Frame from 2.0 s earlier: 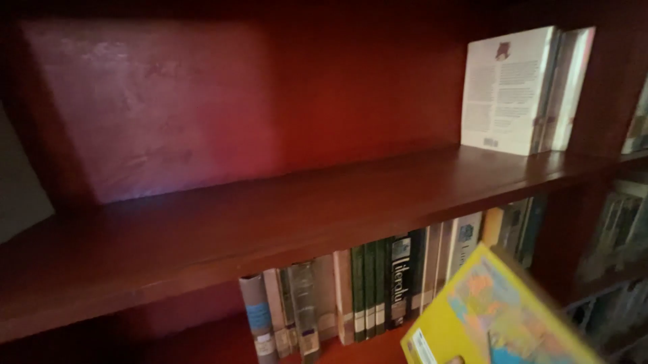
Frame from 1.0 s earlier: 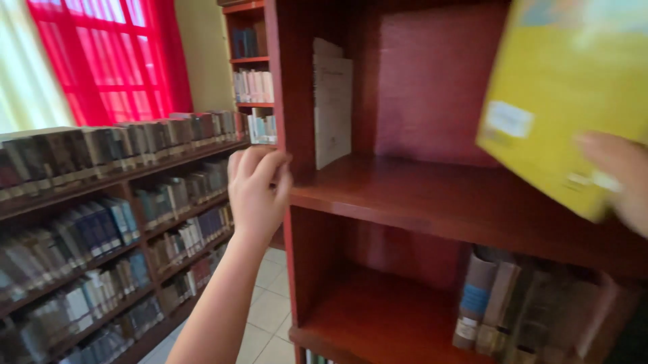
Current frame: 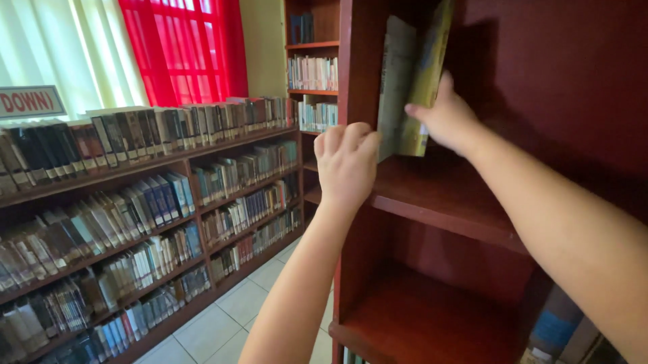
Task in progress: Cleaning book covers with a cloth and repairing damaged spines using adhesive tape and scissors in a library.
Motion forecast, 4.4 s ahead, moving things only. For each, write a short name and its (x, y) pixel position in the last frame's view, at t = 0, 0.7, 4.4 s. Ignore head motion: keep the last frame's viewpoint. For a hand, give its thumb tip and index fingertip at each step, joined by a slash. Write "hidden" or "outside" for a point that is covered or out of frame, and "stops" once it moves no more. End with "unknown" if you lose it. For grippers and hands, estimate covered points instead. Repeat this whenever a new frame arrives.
yellow book: (426, 83) (397, 82) hidden
left hand: (363, 139)/(375, 143) (380, 160)/(383, 164) outside
right hand: (406, 108)/(439, 79) (373, 127)/(399, 90) outside

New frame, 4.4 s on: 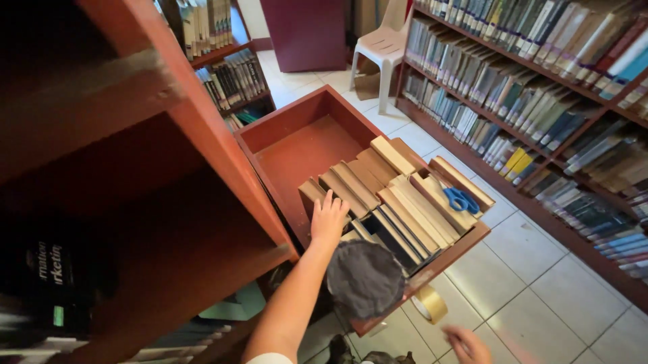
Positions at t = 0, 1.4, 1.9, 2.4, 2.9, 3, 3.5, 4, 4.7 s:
brown hardcover book: (317, 198) (406, 182) (394, 239) (388, 241) (343, 240) (343, 241) (343, 228) (342, 236) (345, 250)
dark gray cloth: (364, 278) (446, 196) (411, 201) (407, 179) stops
left hand: (338, 217)/(346, 203) (386, 203)/(359, 170) (365, 269)/(337, 260) (353, 279)/(326, 264) (309, 275)/(277, 262) (308, 280)/(276, 264) (310, 273)/(283, 254) (305, 283)/(284, 262) (305, 300)/(294, 277)
right hand: (442, 327)/(435, 322) (445, 213)/(450, 195) (437, 209)/(431, 195) (440, 177)/(414, 192) (392, 173)/(374, 184) (388, 174)/(371, 181) (387, 170)/(369, 178) (387, 173)/(369, 186) (392, 203)/(375, 198)

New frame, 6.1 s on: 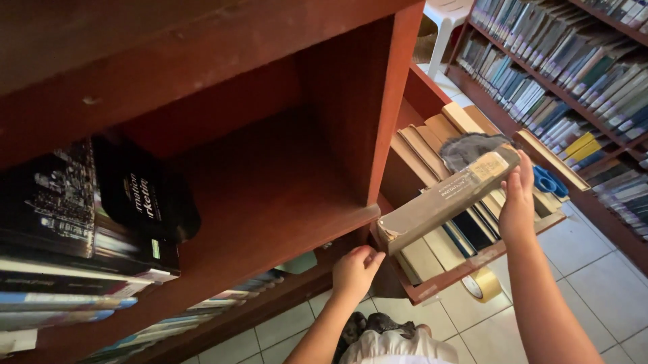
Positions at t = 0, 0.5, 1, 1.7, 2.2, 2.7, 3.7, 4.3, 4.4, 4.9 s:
brown hardcover book: (448, 200) (454, 205) (462, 224) (464, 238) stops
blue-handled scissors: (543, 178) (543, 178) (543, 178) (543, 178) (540, 181) (574, 200) (570, 325) (524, 323) (522, 326) (529, 329)
piece of clear tape: hidden hidden hidden hidden hidden hidden (450, 324) (454, 340) stops
left hand: (383, 255)/(374, 262) (394, 264)/(378, 239) (399, 251)/(400, 234) (399, 285)/(388, 262) (454, 321)/(456, 318) (430, 310)/(415, 305) (456, 340)/(448, 336) (463, 341)/(451, 343) stops
right hand: (515, 171)/(515, 151) (500, 191)/(511, 160) (573, 211)/(516, 187) (552, 251)/(545, 240) (567, 190)/(560, 190) (583, 203)/(579, 212) (604, 331)/(590, 329) (542, 320)/(545, 321) stops

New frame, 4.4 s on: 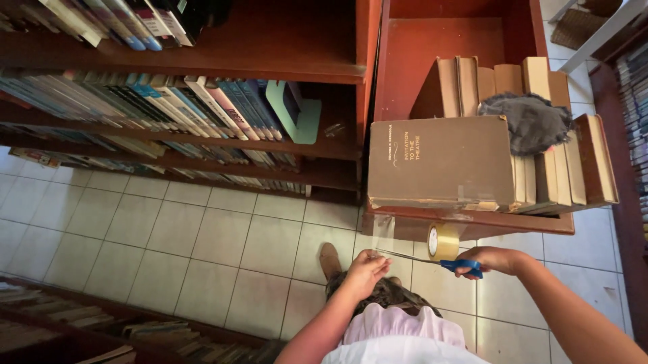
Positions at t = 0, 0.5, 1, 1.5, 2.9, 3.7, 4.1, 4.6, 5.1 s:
brown hardcover book: (439, 163) (439, 163) (439, 163) (439, 163) (439, 163) (432, 118) (434, 116) (439, 116) (440, 116)
blue-handled scissors: (436, 263) (438, 265) (535, 233) (549, 154) (545, 142) stops
piece of clear tape: (379, 254) (378, 258) hidden hidden hidden hidden (409, 149) (403, 149) (399, 156)
left hand: (385, 258)/(376, 255) (386, 262)/(377, 257) (371, 273)/(368, 270) (371, 238)/(369, 235) (359, 188)/(375, 188) (401, 157)/(384, 134) (378, 153)/(381, 135) (403, 137)/(388, 144) (397, 143)/(381, 147)
right hand: (456, 272)/(460, 277) (458, 274)/(459, 279) (550, 251)/(531, 235) (567, 186)/(565, 169) (394, 227)/(394, 227) (445, 174)/(441, 175) (422, 157)/(422, 160) (405, 156)/(407, 160) (402, 163)/(422, 150)

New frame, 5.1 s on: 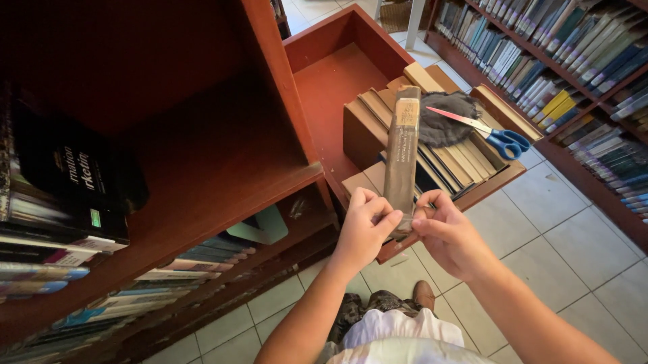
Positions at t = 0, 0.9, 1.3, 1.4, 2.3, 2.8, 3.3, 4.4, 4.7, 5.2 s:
left hand: (399, 212)/(387, 223) (403, 221)/(382, 227) (398, 216)/(403, 211) (395, 215)/(403, 212) (395, 211)/(402, 210) (399, 213)/(388, 220) (403, 219)/(387, 219) (395, 216)/(403, 219) (396, 219)/(403, 220) (402, 226)/(400, 221)
right hand: (414, 225)/(420, 202) (416, 231)/(424, 213) (417, 228)/(423, 215) (420, 226)/(424, 214) (417, 226)/(418, 212) (416, 227)/(418, 212) (415, 229)/(417, 213) (411, 231)/(420, 221) (406, 230)/(418, 222) (403, 231)/(416, 223)

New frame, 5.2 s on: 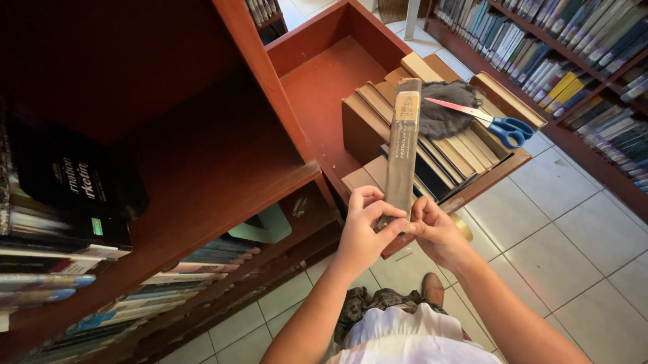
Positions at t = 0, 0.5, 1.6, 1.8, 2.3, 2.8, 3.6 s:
brown hardcover book: (403, 154) (390, 157) (361, 154) stops
blue-handled scissors: (486, 118) (486, 118) (486, 118) (486, 118) (497, 121) (537, 204) (480, 254)
piece of clear tape: (403, 224) (383, 219) hidden hidden hidden hidden hidden
left hand: (403, 220)/(400, 215) (369, 208)/(376, 199) (341, 269)/(351, 275) (355, 274)/(361, 277) (408, 267)/(403, 262) (422, 274)/(412, 270) (422, 275)/(405, 276)
right hand: (404, 225)/(417, 217) (386, 237)/(399, 213) (473, 189)/(461, 183) (528, 144)/(525, 136) (517, 138)/(512, 134) (546, 205)/(520, 203) (485, 242)/(490, 237)

